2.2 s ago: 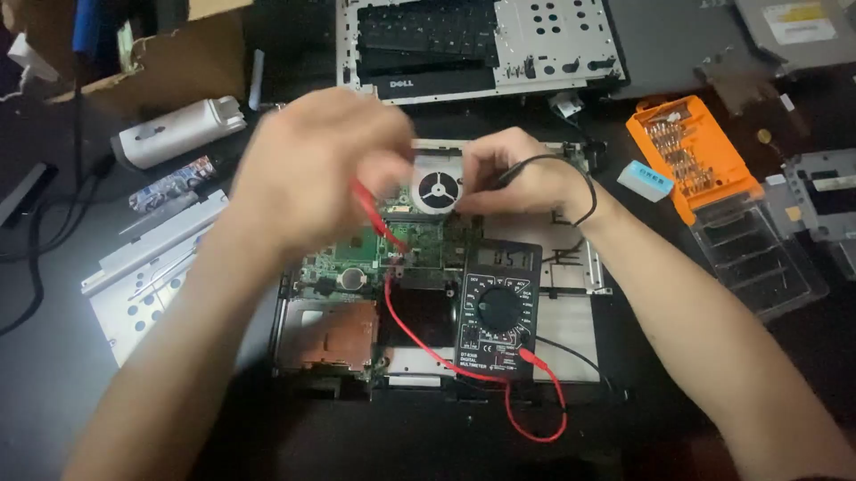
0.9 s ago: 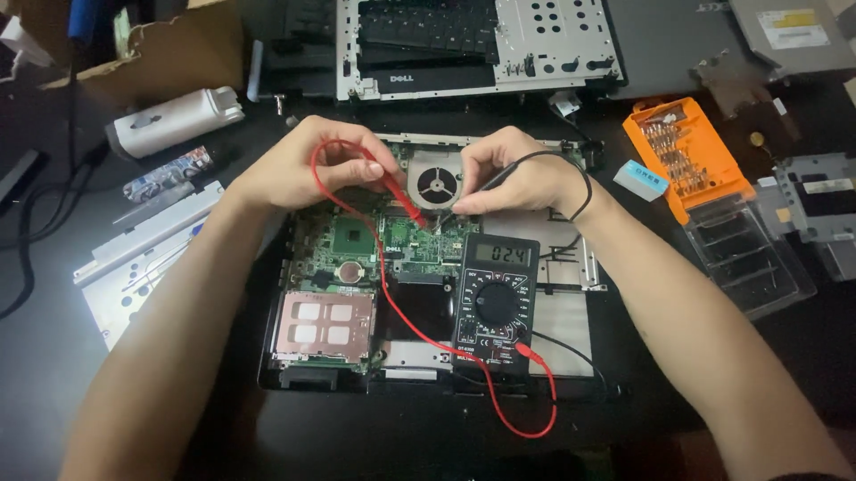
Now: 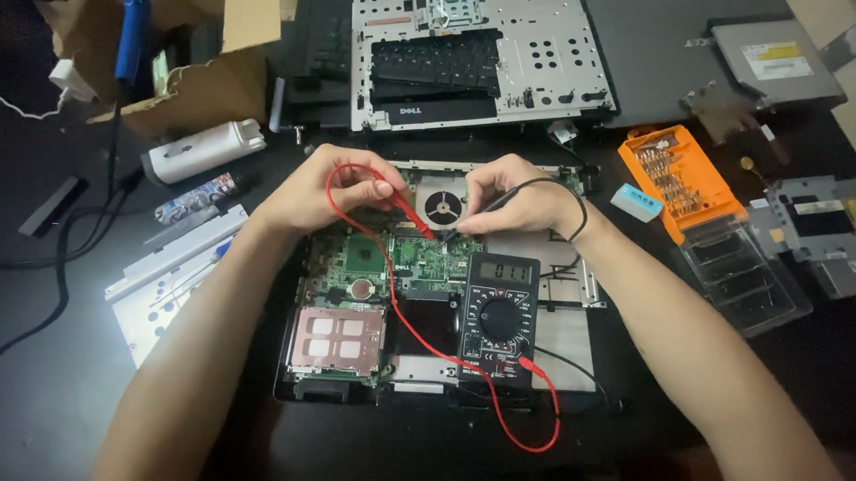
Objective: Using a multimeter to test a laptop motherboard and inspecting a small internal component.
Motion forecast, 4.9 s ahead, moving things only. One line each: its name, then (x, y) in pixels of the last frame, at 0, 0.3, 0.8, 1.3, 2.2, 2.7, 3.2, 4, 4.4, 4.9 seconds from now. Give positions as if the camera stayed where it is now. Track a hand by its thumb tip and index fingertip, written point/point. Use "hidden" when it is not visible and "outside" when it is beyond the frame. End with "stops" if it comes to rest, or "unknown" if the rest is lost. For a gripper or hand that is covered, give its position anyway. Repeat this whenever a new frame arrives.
red test probe: (400, 202) (399, 201) (403, 202) (416, 201) (412, 204) (422, 198) stops
black test probe: (488, 208) (488, 207) (489, 207) (491, 207) (491, 212) (520, 195) (517, 196) (515, 200) (520, 197) (521, 196)
left hand: (397, 187)/(408, 181) (395, 185)/(407, 181) (399, 191)/(411, 185) (433, 215)/(444, 204) (425, 219)/(438, 210) (442, 211)/(452, 203) stops
right hand: (456, 230)/(458, 221) (457, 231)/(459, 219) (457, 230)/(459, 218) (460, 230)/(463, 214) (462, 233)/(464, 218) (491, 218)/(494, 206) stops

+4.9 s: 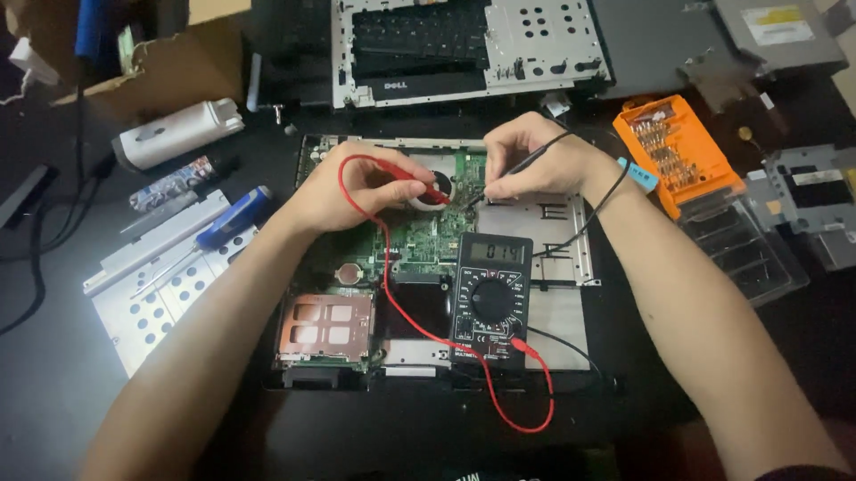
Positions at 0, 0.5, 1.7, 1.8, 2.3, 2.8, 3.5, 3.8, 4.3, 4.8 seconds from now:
black test probe: (512, 172) (515, 168) (502, 183) (505, 180) (506, 181) (500, 182) (495, 183) (497, 182) (499, 184) (474, 183)
left hand: (423, 188)/(434, 179) (424, 189)/(437, 179) (428, 193)/(436, 190) (428, 195)/(436, 192) (426, 193)/(434, 193) (426, 187)/(434, 189) (425, 189)/(438, 191) (428, 191)/(438, 194) (421, 184)/(434, 192) (413, 180)/(420, 191)
right hand: (481, 197)/(484, 185) (480, 195)/(488, 186) (477, 208)/(472, 199) (476, 206)/(472, 197) (475, 206)/(473, 199) (475, 207)/(471, 200) (472, 202)/(470, 196) (474, 201)/(471, 194) (474, 207)/(472, 197) (459, 200)/(451, 190)

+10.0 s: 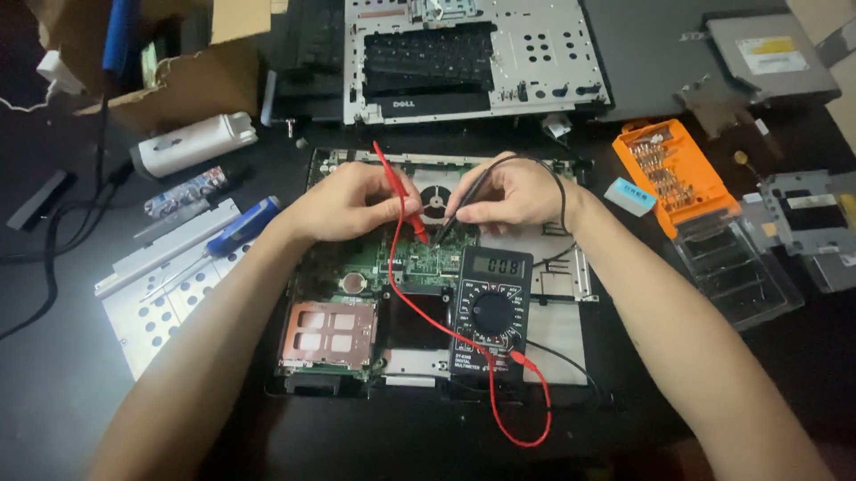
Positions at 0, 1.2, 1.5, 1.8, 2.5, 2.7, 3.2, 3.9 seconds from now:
black test probe: (464, 202) (465, 202) (466, 203) (464, 204) (466, 208) (466, 203) (476, 183) (480, 187)
left hand: (419, 203)/(420, 213) (419, 203)/(420, 210) (421, 209)/(421, 214) (419, 207)/(422, 212) (418, 222)/(426, 223) stops
right hand: (459, 219)/(448, 216) (454, 218)/(446, 207) (457, 218)/(451, 212) (456, 216)/(450, 210) (457, 217)/(450, 212) (455, 211)/(450, 207) (470, 196)/(460, 191) (467, 202)/(467, 193)

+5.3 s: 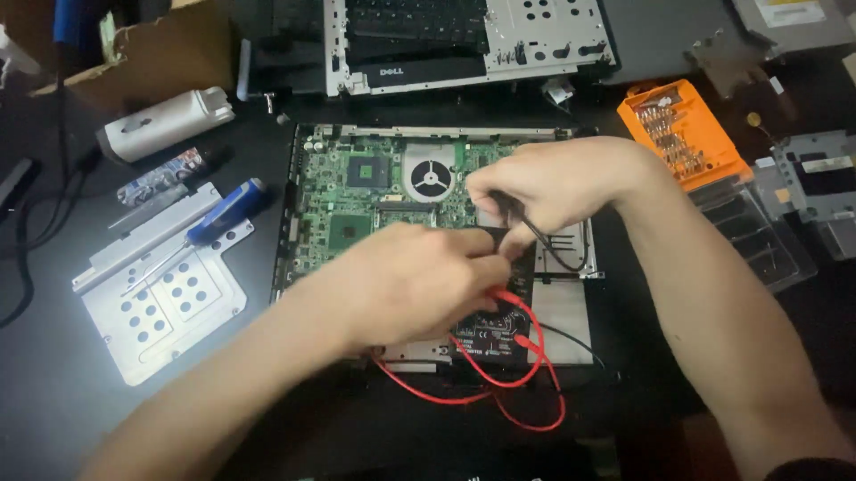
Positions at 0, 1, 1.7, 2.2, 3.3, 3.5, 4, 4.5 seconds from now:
red test probe: (479, 286) (471, 286) (337, 196) (378, 159) (405, 183) stops
black test probe: (498, 199) (474, 136) (491, 172) (513, 196) (507, 162) (512, 159) stops
black digital multimeter: (495, 299) (495, 272) (493, 281) (510, 293) stops
left hand: (494, 304)/(481, 283) (490, 258)/(497, 259) (380, 235)/(401, 183) (409, 172)/(419, 166) (423, 187)/(439, 183) stops
right hand: (510, 261)/(509, 222) (481, 187)/(513, 162) (483, 221)/(501, 198) (517, 259)/(531, 229) (489, 181)/(480, 172) stops

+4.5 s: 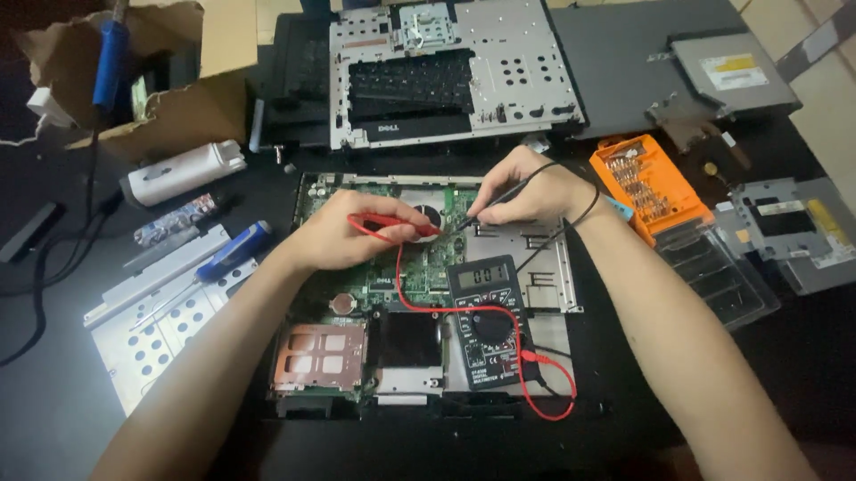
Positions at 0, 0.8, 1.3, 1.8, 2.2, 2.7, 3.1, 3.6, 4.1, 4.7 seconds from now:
black test probe: (495, 202) (496, 203) (496, 205) (497, 204) (493, 205) (484, 203) (476, 199) stops
right hand: (473, 220)/(465, 216) (472, 220)/(467, 216) (470, 229)/(465, 219) (467, 229)/(462, 219) (465, 227)/(459, 218) (460, 229)/(453, 218) (459, 229)/(453, 220) (458, 220)/(450, 219) (454, 213)/(446, 216) (458, 217)/(453, 219)

